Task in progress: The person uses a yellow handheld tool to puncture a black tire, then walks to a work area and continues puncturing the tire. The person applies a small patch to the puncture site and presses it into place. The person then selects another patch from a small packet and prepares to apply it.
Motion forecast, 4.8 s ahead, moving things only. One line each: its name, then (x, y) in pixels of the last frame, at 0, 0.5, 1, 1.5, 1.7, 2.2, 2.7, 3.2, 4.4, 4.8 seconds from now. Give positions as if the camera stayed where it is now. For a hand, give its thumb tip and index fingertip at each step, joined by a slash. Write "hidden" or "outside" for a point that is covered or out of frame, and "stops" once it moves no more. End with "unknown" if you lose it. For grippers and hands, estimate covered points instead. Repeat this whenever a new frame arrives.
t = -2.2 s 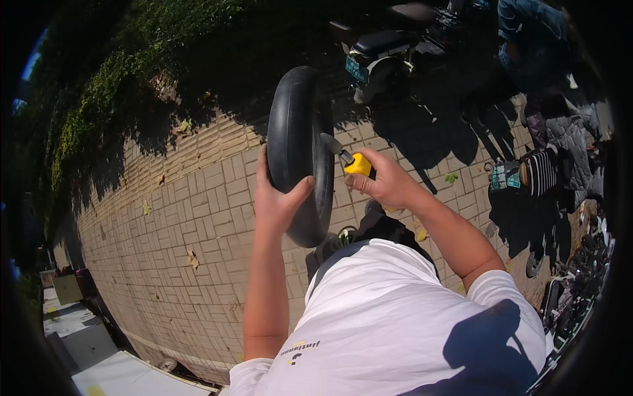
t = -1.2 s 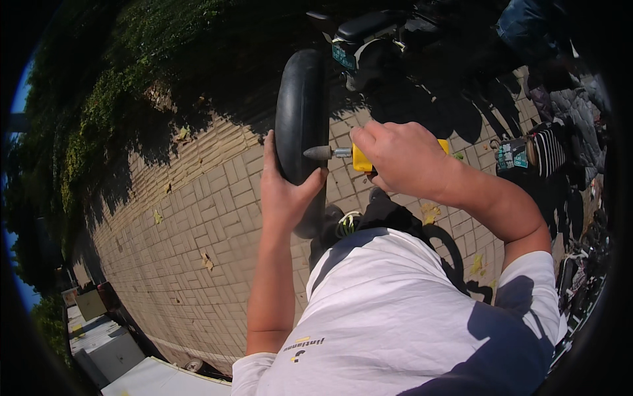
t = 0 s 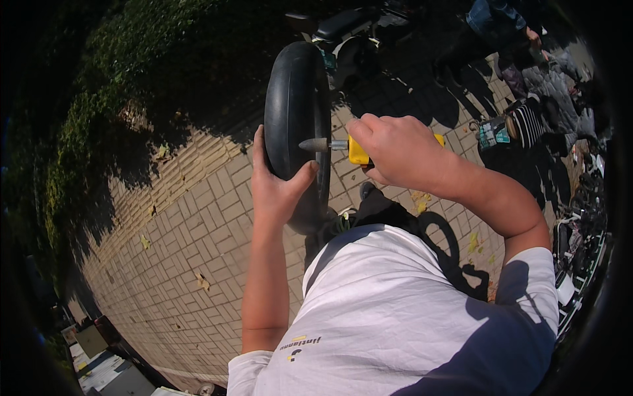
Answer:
black rubber inner tube: (298, 135) (296, 132) (294, 131) (293, 132) (293, 132) (289, 130) (286, 126) (283, 123) stops
yellow handheld rotary grinder: (363, 148) (361, 150) (358, 142) (356, 144) (356, 147) (353, 149) (353, 134) (353, 135) (348, 137) (347, 139)
left hand: (314, 163)/(265, 128) (313, 160)/(264, 126) (311, 160)/(262, 126) (308, 159)/(261, 126) (307, 159)/(261, 126) (306, 156)/(259, 124) (308, 156)/(257, 122) (307, 158)/(254, 124) (304, 157)/(254, 123) (299, 154)/(253, 119)
right hand: (374, 169)/(357, 132) (370, 161)/(358, 134) (368, 162)/(351, 121) (368, 163)/(352, 126) (367, 167)/(349, 130) (366, 166)/(348, 131) (365, 149)/(349, 116) (361, 139)/(350, 116) (357, 142)/(346, 121) (357, 145)/(344, 122)

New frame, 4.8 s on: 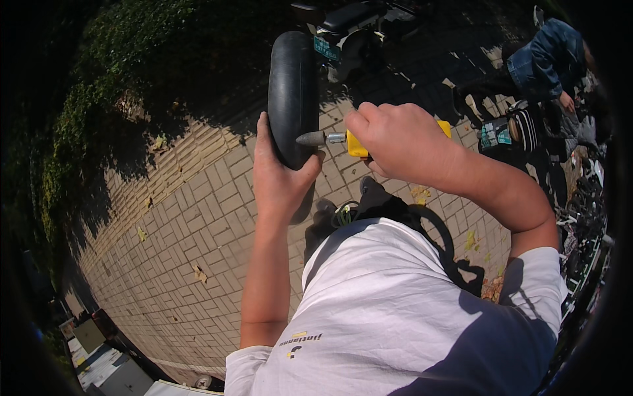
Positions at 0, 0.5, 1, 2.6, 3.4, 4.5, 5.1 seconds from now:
right hand: (372, 148)/(361, 124) (370, 137)/(361, 113) (374, 144)/(357, 108) (375, 153)/(359, 121) (378, 145)/(369, 122) (370, 150)/(358, 125) (376, 158)/(357, 123)

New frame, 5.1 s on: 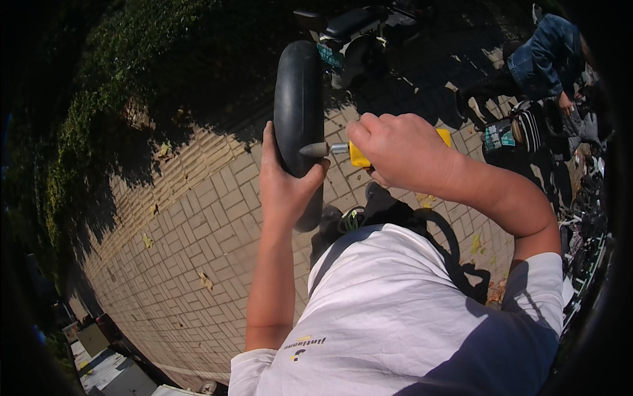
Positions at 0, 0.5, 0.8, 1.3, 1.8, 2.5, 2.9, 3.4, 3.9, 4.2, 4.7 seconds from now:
black rubber inner tube: (299, 131) (300, 133) (305, 134) (311, 135) (309, 133) (304, 130) (305, 131) (298, 129) (336, 125) (354, 128) (299, 114)
yellow handheld rotary grinder: (365, 152) (369, 156) (374, 156) (381, 146) (375, 145) (375, 143) (374, 147) (363, 153) (336, 151) (337, 150) (292, 142)
folded paper banknotes: hidden hidden hidden hidden hidden hidden hidden (541, 126) (541, 126) (541, 126) (497, 116)
left hand: (323, 162)/(271, 127) (324, 163)/(270, 127) (324, 164)/(273, 128) (328, 165)/(275, 127) (334, 167)/(279, 126) (323, 166)/(272, 125) (323, 167)/(272, 126) (319, 161)/(266, 126) (281, 146)/(284, 126) (292, 160)/(298, 131) (254, 156)/(253, 132)
right hand: (381, 165)/(362, 131) (377, 158)/(367, 136) (383, 164)/(371, 137) (389, 155)/(380, 128) (383, 149)/(375, 127) (387, 151)/(370, 121) (384, 152)/(370, 128) (347, 180)/(362, 135) (322, 143)/(325, 134) (320, 162)/(325, 153) (455, 118)/(454, 124)

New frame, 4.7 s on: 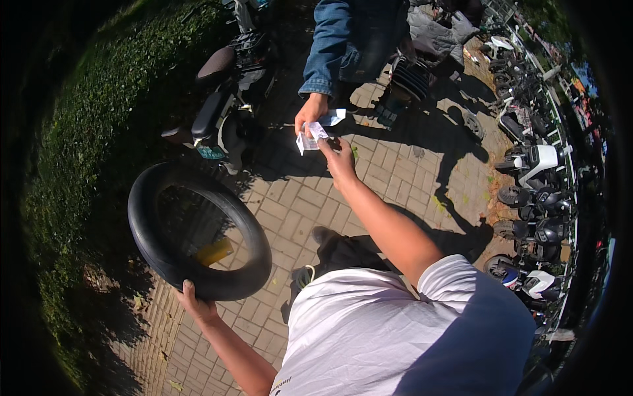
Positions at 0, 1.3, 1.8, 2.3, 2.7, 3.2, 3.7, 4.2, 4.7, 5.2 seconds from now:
black rubber inner tube: (199, 232) (196, 270) (195, 280) (196, 274) (195, 267) (195, 273) (180, 289) (185, 287) (176, 262) (172, 305)
yellow handheld rotary grinder: (208, 255) (202, 288) (201, 296) (200, 291) (200, 284) (201, 289) (200, 286) (191, 297) (193, 268) (190, 297)
folded paper banknotes: (312, 138) (336, 200) (350, 236) (365, 236) (365, 242) hidden hidden hidden hidden hidden
left hand: (186, 282)/(179, 263) (185, 307)/(177, 296) (186, 317)/(176, 305) (184, 311)/(174, 300) (181, 302)/(173, 290) (184, 306)/(175, 297) (187, 298)/(175, 291) (171, 315)/(165, 307) (177, 282)/(166, 274) (177, 307)/(167, 304)
right hand: (321, 142)/(325, 145) (344, 191)/(336, 186) (355, 225)/(347, 222) (369, 220)/(363, 224) (371, 236)/(368, 235) (373, 263)/(374, 264) (348, 225)/(351, 224) (371, 271)/(373, 271) (358, 263)/(362, 258) (330, 224)/(334, 217)

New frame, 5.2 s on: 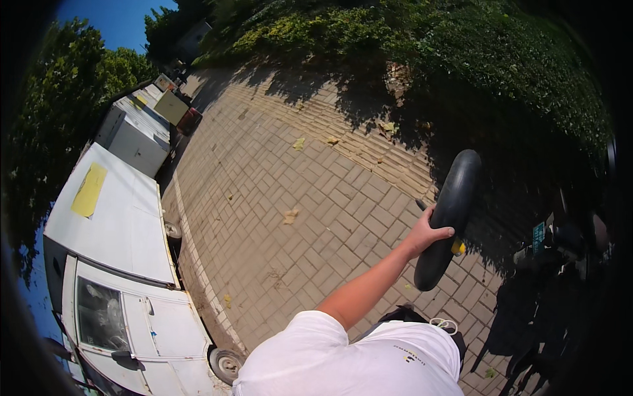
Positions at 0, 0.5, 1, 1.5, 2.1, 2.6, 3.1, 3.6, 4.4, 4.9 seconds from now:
black rubber inner tube: (448, 219) (441, 213) (453, 187) (439, 142) (353, 114) (298, 114) (293, 104) (281, 102) (249, 84) (238, 86)
yellow handheld rotary grinder: (456, 245) (450, 236) (459, 216) (444, 170) (401, 131) (389, 108) (351, 75) (315, 68) (273, 64) (253, 65)
left hand: (453, 232)/(442, 207) (444, 222)/(434, 202) (449, 201)/(440, 180) (436, 161)/(421, 147) (349, 119)/(340, 121) (305, 109)/(290, 112) (293, 101)/(282, 106) (278, 97)/(269, 106) (248, 82)/(238, 90) (238, 83)/(231, 90)
right hand: (456, 363)/(459, 365) (461, 364)/(465, 366) (464, 374)/(470, 374) (443, 180)/(437, 169) (394, 130)/(397, 136) (381, 103)/(386, 107) (344, 72)/(346, 77) (309, 67)/(311, 71) (268, 64)/(270, 67) (248, 65)/(252, 68)

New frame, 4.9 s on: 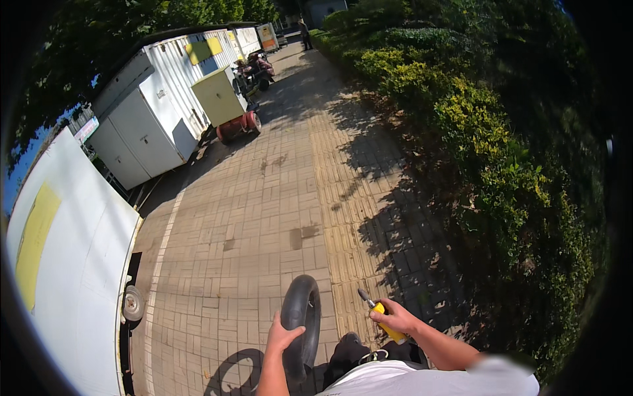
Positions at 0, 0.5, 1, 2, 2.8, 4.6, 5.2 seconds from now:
black rubber inner tube: (301, 328) (312, 204) (311, 123) (301, 74) (295, 62) (289, 49) (288, 45)
yellow handheld rotary grinder: (382, 318) (375, 207) (339, 122) (314, 73) (305, 60) (294, 48) (293, 44)
left hand: (304, 330)/(277, 310) (314, 205)/(296, 194) (312, 128)/(297, 123) (303, 78)/(293, 75) (296, 66)/(291, 61) (288, 52)/(286, 49) (288, 47)/(285, 46)
right hand: (368, 315)/(372, 307) (363, 201)/(367, 205) (336, 128)/(339, 122) (313, 75)/(313, 71) (305, 61)/(305, 59) (294, 49)/(294, 47) (293, 45)/(292, 44)

